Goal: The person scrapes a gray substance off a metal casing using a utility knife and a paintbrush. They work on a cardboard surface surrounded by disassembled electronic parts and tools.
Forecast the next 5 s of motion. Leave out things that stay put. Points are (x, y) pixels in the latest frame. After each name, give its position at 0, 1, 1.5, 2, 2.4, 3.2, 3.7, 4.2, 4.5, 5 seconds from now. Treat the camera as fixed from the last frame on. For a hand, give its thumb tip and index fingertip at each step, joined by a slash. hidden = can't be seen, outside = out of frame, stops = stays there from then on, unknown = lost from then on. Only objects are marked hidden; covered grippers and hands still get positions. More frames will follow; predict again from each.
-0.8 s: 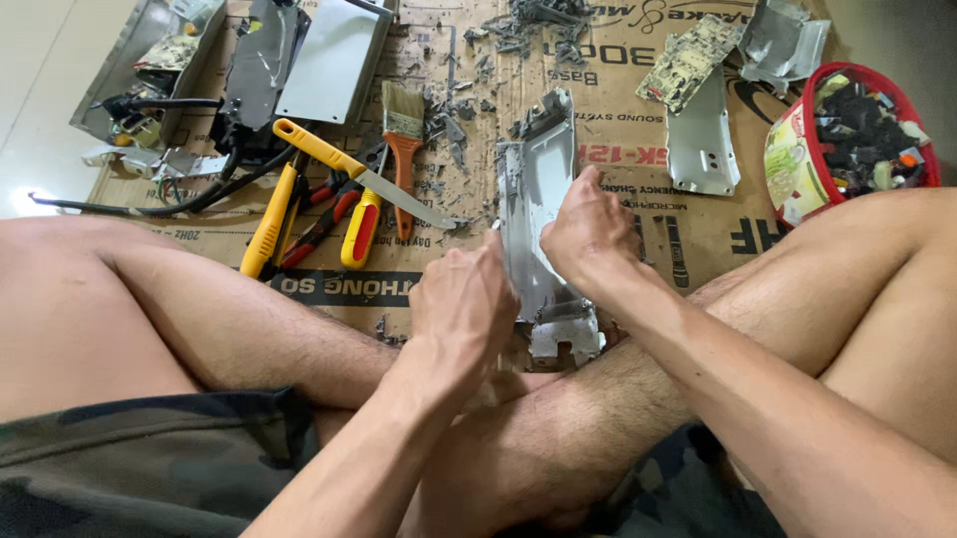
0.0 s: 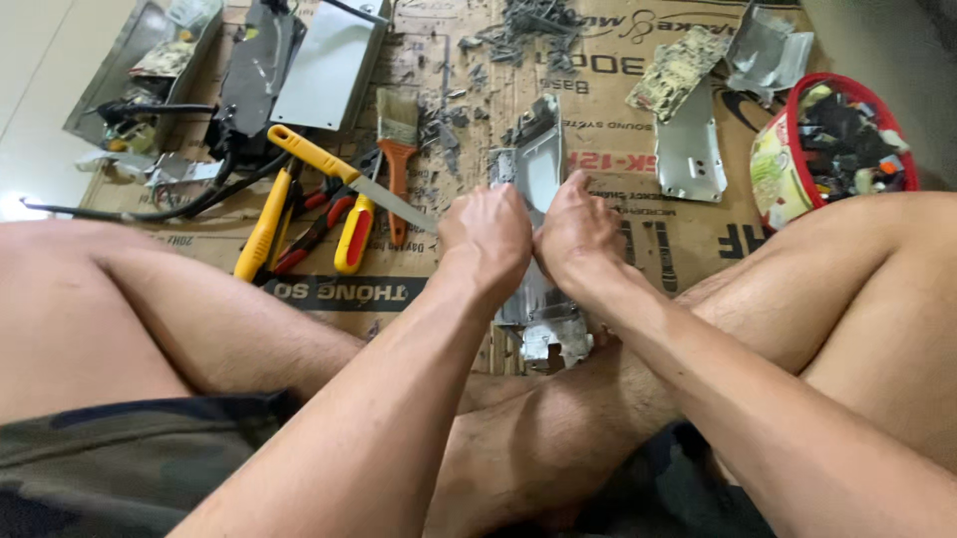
small utility knife: hidden hidden hidden (492, 216) (492, 223) (491, 238) hidden hidden hidden hidden
left hand: (516, 219)/(504, 225) (524, 261)/(508, 257) (516, 265)/(500, 236) (503, 251)/(499, 223) (504, 259)/(496, 230) (491, 264)/(495, 241) (501, 233)/(492, 218) (522, 250)/(504, 248) (525, 242)/(501, 248) (541, 238)/(507, 247)
right hand: (539, 238)/(569, 204) (543, 241)/(576, 196) (559, 233)/(586, 190) (558, 234)/(587, 188) (557, 235)/(582, 194) (550, 238)/(584, 190) (549, 239)/(583, 195) (540, 233)/(571, 197) (544, 233)/(577, 201) (554, 201)/(574, 203)

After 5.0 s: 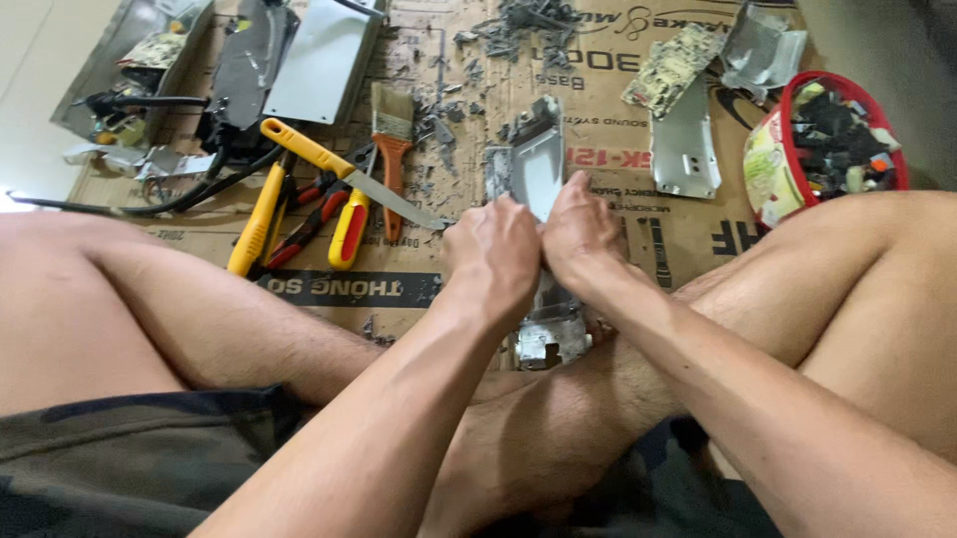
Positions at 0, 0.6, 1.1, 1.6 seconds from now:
right hand: (548, 196)/(568, 198) (544, 199)/(558, 212) (536, 228)/(570, 207) (535, 224)/(571, 196)

